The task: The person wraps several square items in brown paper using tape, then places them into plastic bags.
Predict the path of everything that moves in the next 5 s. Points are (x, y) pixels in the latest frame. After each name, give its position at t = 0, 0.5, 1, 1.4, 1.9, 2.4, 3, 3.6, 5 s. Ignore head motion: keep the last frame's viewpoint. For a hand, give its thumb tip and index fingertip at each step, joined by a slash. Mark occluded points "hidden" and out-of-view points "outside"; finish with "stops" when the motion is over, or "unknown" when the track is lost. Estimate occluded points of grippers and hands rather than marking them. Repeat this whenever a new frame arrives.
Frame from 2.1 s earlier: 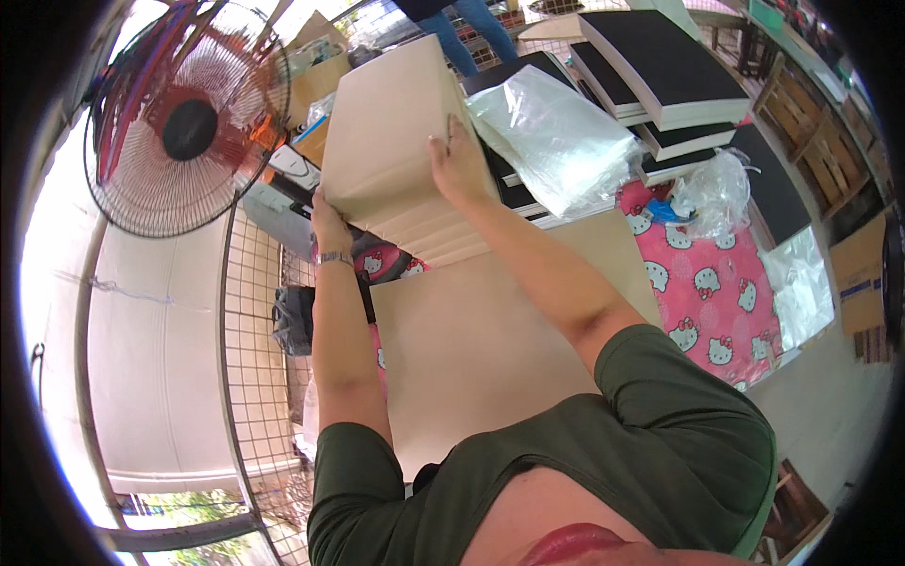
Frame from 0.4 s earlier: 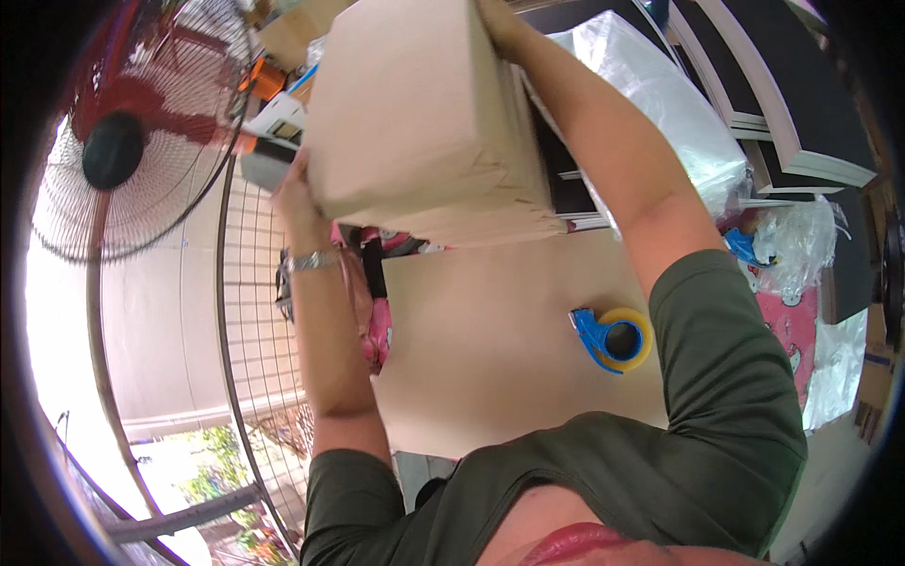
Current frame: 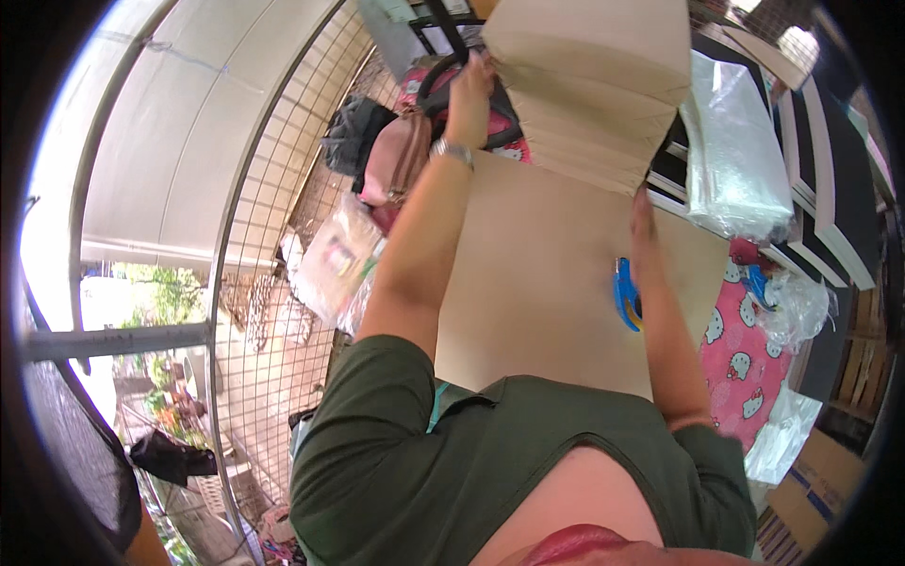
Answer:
plastic-wrapped brown pack with colorful label: (339, 262) (350, 270) (346, 267) (345, 250) (354, 277) (348, 245) (347, 240) (356, 242) (351, 236)
left hand: (481, 66)/(489, 65) (351, 307)/(333, 309) (332, 320)/(338, 309) (333, 290)/(346, 281) (384, 300)/(388, 286) (386, 262)/(391, 251) (379, 231)/(389, 219) (365, 279)/(356, 280) (356, 277)/(357, 277)
right hand: (642, 200)/(640, 182) (502, 301)/(503, 297) (376, 247)/(383, 258) (382, 220)/(361, 227) (363, 236)/(361, 247) (376, 231)/(383, 235) (387, 224)/(394, 216) (556, 283)/(551, 266) (383, 224)/(399, 211)

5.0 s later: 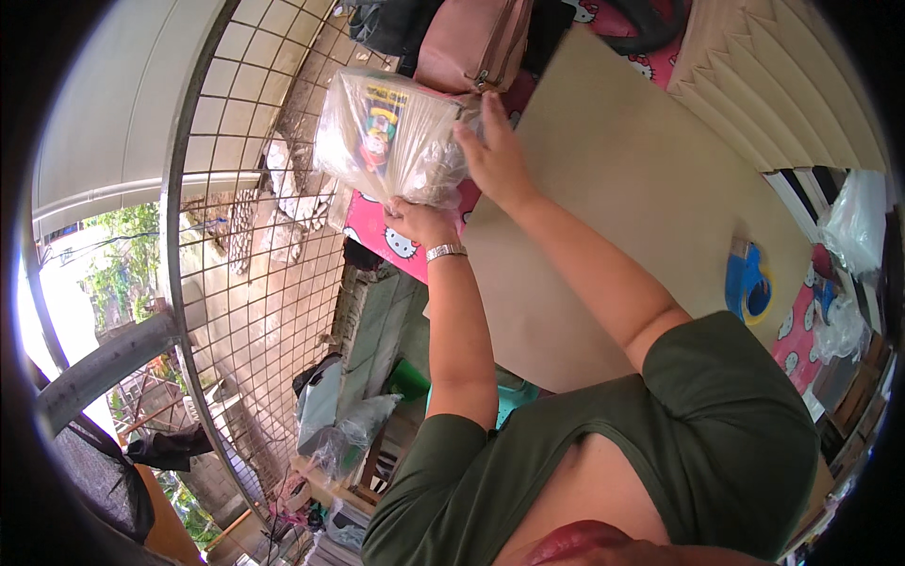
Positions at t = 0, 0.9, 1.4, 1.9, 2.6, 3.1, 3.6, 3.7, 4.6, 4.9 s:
plastic-wrapped brown pack with colorful label: (392, 139) (395, 143) (401, 144) (408, 149) stops
blue tape dispenser with yellowish tape: hidden hidden (746, 282) (587, 301) (490, 274) (488, 262) (448, 256) (461, 274) stops
teal plastic stool: (515, 400) (515, 400) (515, 400) (515, 400) (515, 400) (515, 400) (515, 400) (515, 400) (654, 470) (667, 477)
left hand: (391, 200)/(389, 197) (378, 175)/(346, 188) (448, 159)/(401, 133) (570, 291)/(549, 258) (483, 232)/(502, 223) (505, 269)/(483, 247) (472, 235)/(438, 217) (522, 256)/(489, 228) (661, 393)/(679, 375) (664, 396)/(680, 372)
right hand: (461, 126)/(478, 108) (526, 123)/(525, 105) (730, 302)/(751, 295) (594, 326)/(587, 303) (682, 383)/(706, 356) (679, 379)/(702, 350) (693, 392)/(710, 371) (708, 407)/(722, 393) (631, 459)/(628, 457) (652, 443)/(652, 442)

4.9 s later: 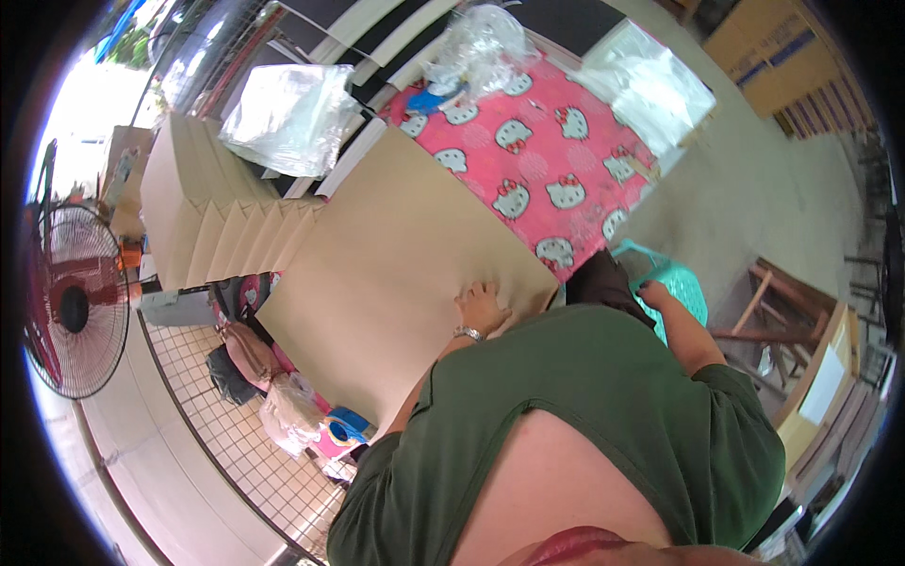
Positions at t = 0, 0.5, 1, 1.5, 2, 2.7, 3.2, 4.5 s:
teal plastic stool: (670, 290) (654, 267) (661, 261) (676, 269) hidden hidden hidden hidden
flat stack of clear plastic bags: (290, 117) (290, 117) (300, 105) outside (350, 1) stops
stack of black and white boards: hidden hidden hidden (279, 89) (279, 89) (263, 109) (311, 116) (612, 201)
left hand: (507, 313)/(494, 289) (381, 232)/(384, 230) (254, 143)/(261, 147) outside (256, 81)/(258, 88) (418, 279)/(424, 275) (349, 283)/(369, 266) (548, 238)/(513, 240)
right hand: (635, 293)/(641, 289) (657, 293)/(661, 294) (628, 251)/(631, 252) (659, 236)/(656, 240) (521, 137)/(521, 133) (292, 111)/(309, 113) (377, 124)/(388, 127) (647, 191)/(640, 197)

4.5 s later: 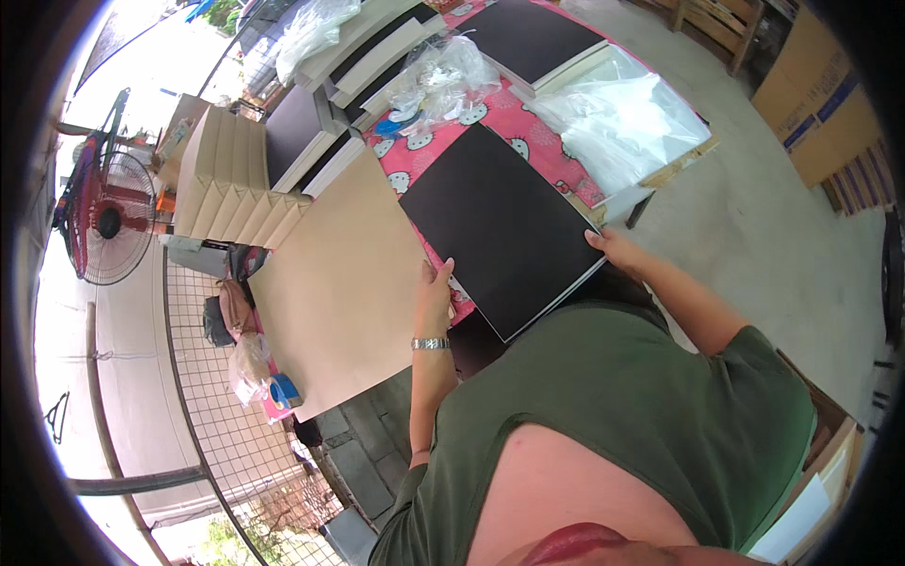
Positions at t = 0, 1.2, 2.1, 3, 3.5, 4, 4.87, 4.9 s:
stack of black and white boards: (502, 229) (503, 205) (500, 249) stops
clear plastic bag: hidden (469, 65) (514, 144) (511, 208) (555, 183) (600, 191) (483, 283) (480, 286)
clear plastic bag: hidden hidden (464, 186) (468, 244) (447, 228) (354, 280) (439, 359) (435, 368)
left hand: (449, 261)/(429, 259) (465, 265)/(439, 250) (427, 192)/(424, 182) (444, 252)/(445, 242) (382, 249)/(381, 243) (431, 264)/(420, 224) (437, 365)/(423, 359) (432, 356)/(415, 346)
right hand: (587, 231)/(589, 241) (474, 75)/(479, 75) (446, 176)/(423, 156) (448, 130)/(451, 124) (519, 119)/(530, 100) (596, 244)/(592, 219) (457, 234)/(446, 226) (451, 245)/(440, 236)

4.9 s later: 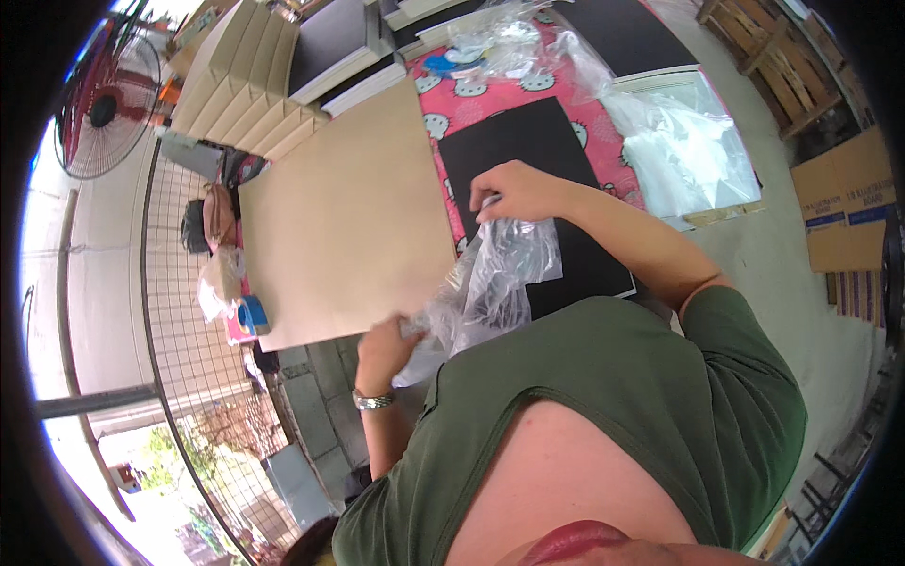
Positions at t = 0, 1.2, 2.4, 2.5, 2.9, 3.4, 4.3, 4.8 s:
clear plastic bag: (502, 269) (515, 250) (489, 263) (514, 247) (533, 222) (538, 208) (506, 132) (485, 112)
clear plastic bag: (428, 340) hidden (442, 329) (444, 335) (439, 341) (452, 336) (472, 221) (471, 233)
left hand: (429, 327)/(412, 311) (466, 216)/(442, 201) (409, 235)/(428, 222) (424, 245)/(437, 236) (459, 256)/(456, 244) (458, 261)/(461, 246) (435, 145)/(435, 149) (403, 126)/(412, 131)
right hand: (487, 219)/(476, 205) (514, 189)/(514, 188) (557, 267)/(540, 267) (592, 217)/(563, 218) (582, 141)/(568, 137) (602, 101)/(585, 112) (558, 104)/(556, 95) (566, 84)/(568, 78)

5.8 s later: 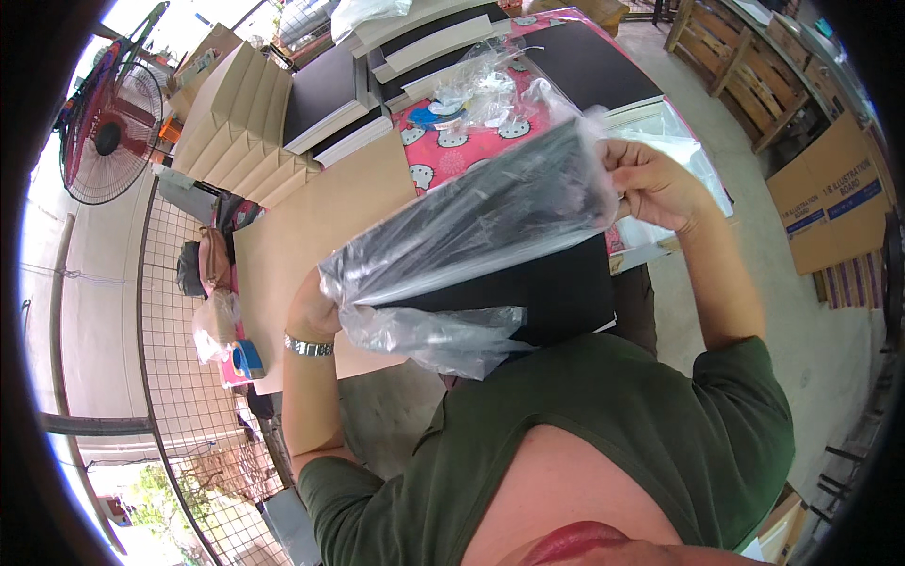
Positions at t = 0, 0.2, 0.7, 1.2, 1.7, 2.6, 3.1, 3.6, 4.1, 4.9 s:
single black board: (488, 248) (484, 216) (495, 245) (499, 258) (485, 257) (349, 302) stops
clear plastic bag: (474, 219) (468, 188) (489, 237) (494, 256) (481, 258) (348, 307) (340, 307) stops
clear plastic bag: (438, 337) (449, 306) (493, 345) (486, 359) (494, 361) (494, 361) (447, 335) (522, 289) (489, 333) (470, 296)
left hand: (338, 260)/(353, 250) (366, 254)/(380, 252) (442, 324)/(451, 328) (451, 398)/(461, 396) (471, 350)/(469, 346) (382, 352)/(370, 363) (453, 312)/(444, 280) (493, 258)/(483, 245) (444, 298)/(450, 300) (412, 265)/(419, 270)
right hand: (611, 175)/(587, 161) (590, 192)/(577, 185) (589, 261)/(581, 255) (602, 313)/(599, 306) (590, 320)/(594, 305) (539, 283)/(538, 278) (466, 304)/(443, 264) (501, 208)/(499, 208) (535, 242)/(537, 260) (519, 269)/(522, 267)

